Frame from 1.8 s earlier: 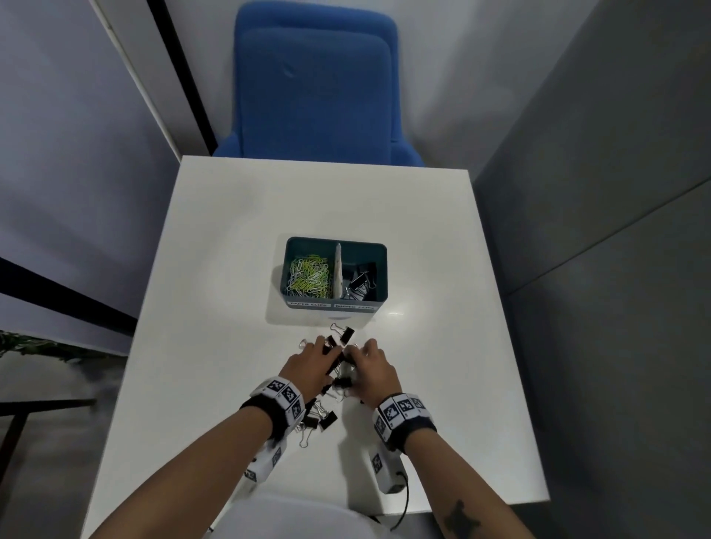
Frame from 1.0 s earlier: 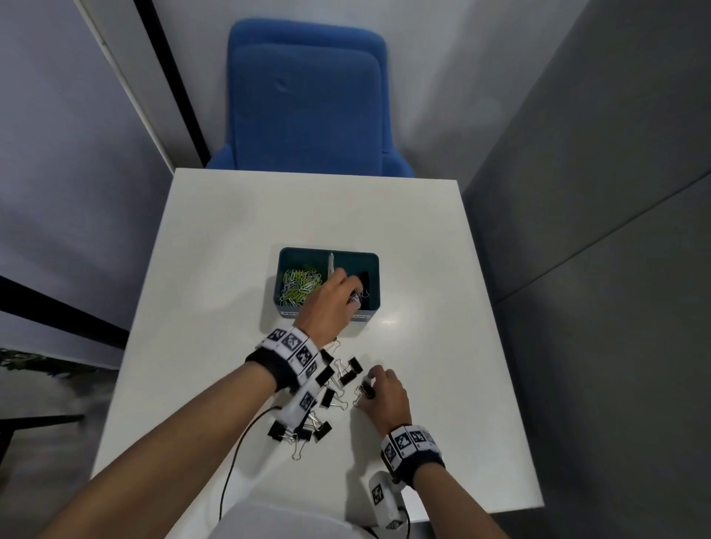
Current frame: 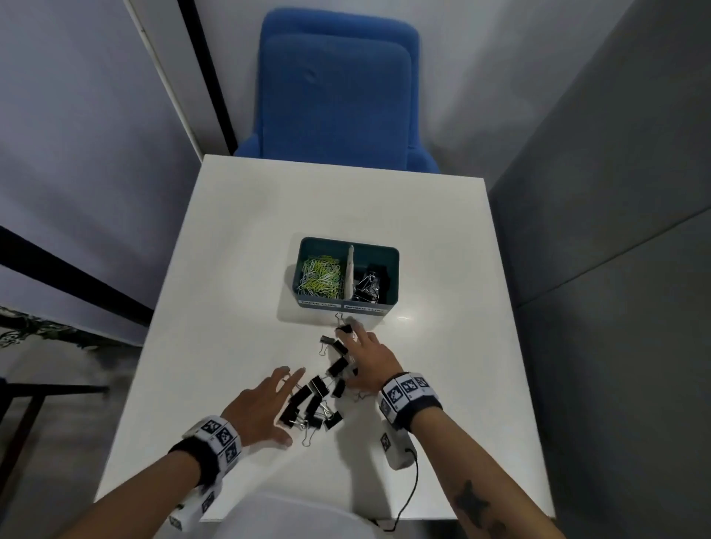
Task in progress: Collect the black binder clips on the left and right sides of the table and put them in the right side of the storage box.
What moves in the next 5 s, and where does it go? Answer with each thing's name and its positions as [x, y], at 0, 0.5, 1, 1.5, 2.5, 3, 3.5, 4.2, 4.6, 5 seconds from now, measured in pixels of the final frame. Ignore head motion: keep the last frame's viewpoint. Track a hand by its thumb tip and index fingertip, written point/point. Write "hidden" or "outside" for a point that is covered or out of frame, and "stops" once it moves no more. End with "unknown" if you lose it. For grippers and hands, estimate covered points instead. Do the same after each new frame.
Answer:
black binder clip: hidden hidden [320, 351] [364, 285] hidden hidden hidden hidden hidden hidden
black binder clip: hidden hidden [381, 364] [399, 295] hidden hidden hidden hidden hidden hidden
black binder clip: hidden hidden hidden hidden hidden [343, 358] [372, 283] hidden hidden hidden
black binder clip: hidden hidden hidden hidden hidden [382, 393] [383, 409] [391, 407] [393, 394] [381, 276]
left hand: [292, 442]/[301, 366] [312, 403]/[312, 376] [325, 353]/[325, 348] [359, 291]/[363, 284] [328, 403]/[338, 374] [342, 357]/[342, 360] [368, 308]/[375, 290] [310, 421]/[316, 390] [331, 427]/[339, 395] [331, 419]/[331, 393]
right hand: [349, 378]/[339, 331] [347, 388]/[348, 363] [379, 369]/[377, 363] [392, 298]/[392, 288] [357, 397]/[359, 376] [385, 399]/[381, 379] [385, 412]/[386, 405] [381, 425]/[392, 400] [384, 397]/[392, 390] [380, 290]/[394, 271]

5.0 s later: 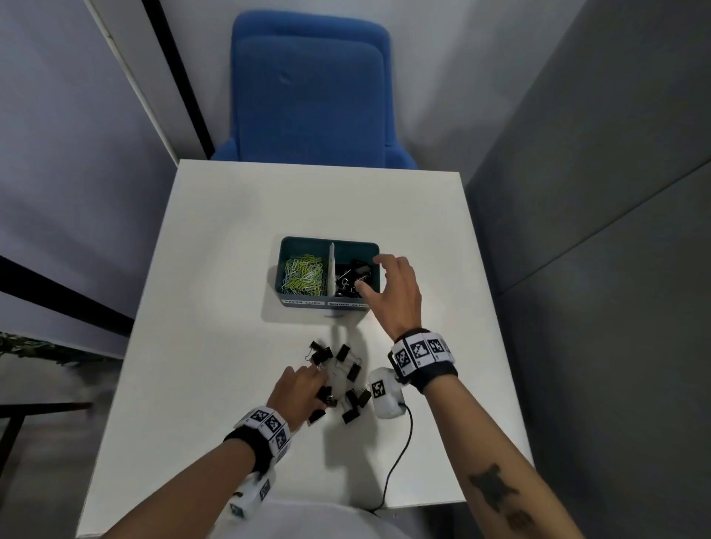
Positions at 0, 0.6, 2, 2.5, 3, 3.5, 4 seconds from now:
black binder clip: [327, 395] [316, 367] hidden hidden hidden hidden hidden
black binder clip: [315, 347] [315, 347] [311, 344] [300, 345] [298, 344] [335, 302] hidden
black binder clip: [322, 356] [322, 356] [321, 356] [310, 356] [307, 360] [303, 365] [296, 374]
black binder clip: [351, 416] [351, 416] [346, 412] [340, 390] [350, 382] stops
black binder clip: hidden hidden [348, 396] [348, 379] [366, 368] [382, 286] hidden
left hand: [320, 415]/[319, 390] [320, 373]/[315, 371] [306, 418]/[328, 358] [304, 388]/[310, 369] [292, 389]/[303, 368] [341, 308]/[336, 304] [318, 361]/[307, 325]
right hand: [361, 284]/[374, 265] [359, 410]/[359, 395] [348, 424]/[344, 357] [346, 392]/[347, 366] [357, 374]/[362, 371] [376, 292]/[381, 301] [355, 301]/[358, 288]

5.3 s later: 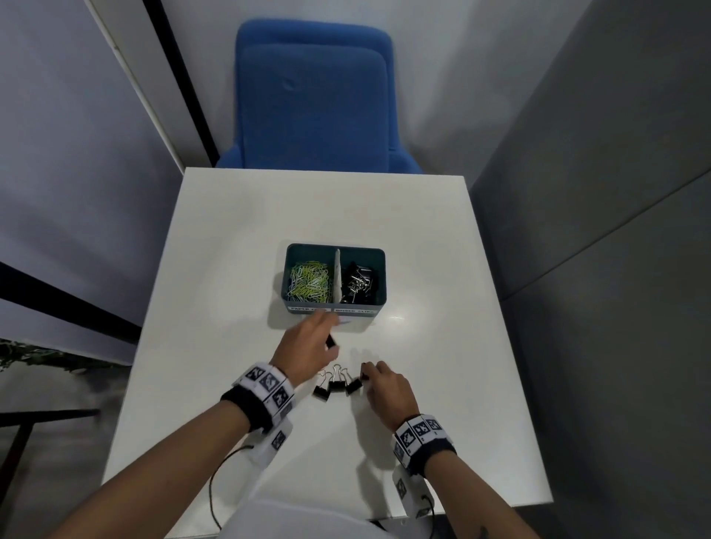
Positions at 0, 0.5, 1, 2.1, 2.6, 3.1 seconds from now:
black binder clip: [353, 386] [353, 386] [353, 386] [353, 386] [350, 394] [365, 373]
black binder clip: [364, 376] [383, 279] hidden hidden hidden hidden
black binder clip: hidden [366, 371] [367, 366] [366, 287] hidden hidden
left hand: [336, 346]/[338, 325] [341, 325]/[344, 318] [261, 429]/[299, 386] [332, 378]/[338, 348] [297, 436]/[331, 402] [298, 438]/[318, 412]
right hand: [373, 388]/[367, 377] [387, 290]/[379, 274] [376, 396]/[355, 362] [365, 296]/[365, 274] [357, 415]/[349, 392] [360, 380]/[360, 369]

